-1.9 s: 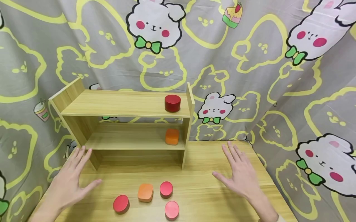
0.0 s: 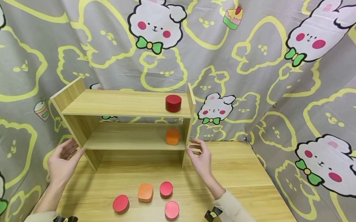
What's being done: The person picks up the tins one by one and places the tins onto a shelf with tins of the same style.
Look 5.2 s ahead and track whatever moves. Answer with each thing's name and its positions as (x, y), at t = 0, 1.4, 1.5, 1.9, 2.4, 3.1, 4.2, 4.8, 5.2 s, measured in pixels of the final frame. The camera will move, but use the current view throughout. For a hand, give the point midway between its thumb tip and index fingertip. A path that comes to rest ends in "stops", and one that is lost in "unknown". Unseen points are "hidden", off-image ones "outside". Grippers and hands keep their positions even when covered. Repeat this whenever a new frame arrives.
wooden shelf: (132, 126) (134, 126) (135, 126) (138, 126) (143, 127) (150, 127) (160, 128) (165, 128) (165, 128)
left hand: (76, 145) (81, 145) (81, 145) (84, 145) (89, 146) (96, 147) (107, 147) (113, 146) (113, 146)
right hand: (189, 145) (188, 143) (189, 143) (192, 143) (196, 143) (203, 143) (212, 142) (217, 142) (216, 142)

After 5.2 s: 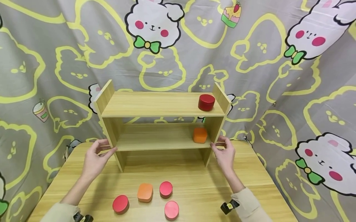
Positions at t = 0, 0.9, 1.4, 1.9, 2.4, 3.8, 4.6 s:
round red tin: (121, 204) (121, 204) (121, 204) (121, 204) (120, 204) (128, 196) (142, 182)
left hand: (112, 147) (111, 168) (117, 189) (119, 200) (120, 205) (128, 200) (143, 185)

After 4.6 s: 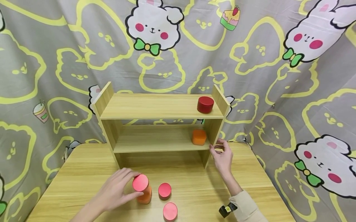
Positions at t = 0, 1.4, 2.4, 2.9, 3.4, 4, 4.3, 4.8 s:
round red tin: (141, 183) (168, 153) (177, 118) (179, 108) (184, 105) stops
left hand: (141, 186) (170, 156) (179, 121) (181, 110) (187, 105) (189, 103) (187, 101) (178, 105)

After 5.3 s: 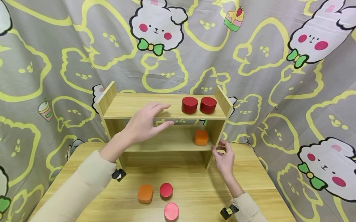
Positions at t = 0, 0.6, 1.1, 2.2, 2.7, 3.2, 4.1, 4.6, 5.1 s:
left hand: (171, 115) (167, 127) (162, 139) (157, 173) (155, 187) (151, 193) (146, 194) stops

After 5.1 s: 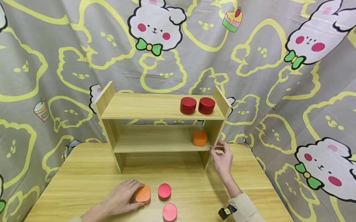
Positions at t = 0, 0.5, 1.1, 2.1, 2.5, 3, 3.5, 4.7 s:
square orange tin: (143, 194) (143, 194) (146, 191) (158, 175) (163, 169) (169, 159) (174, 152) (181, 144)
left hand: (144, 197) (144, 197) (147, 193) (158, 178) (164, 172) (170, 162) (174, 154) (182, 145)

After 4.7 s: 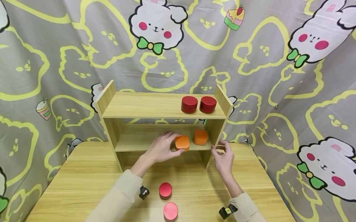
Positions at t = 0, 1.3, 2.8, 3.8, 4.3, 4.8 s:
left hand: (183, 144) (187, 140) (175, 146) (169, 165) (165, 178) (163, 187)

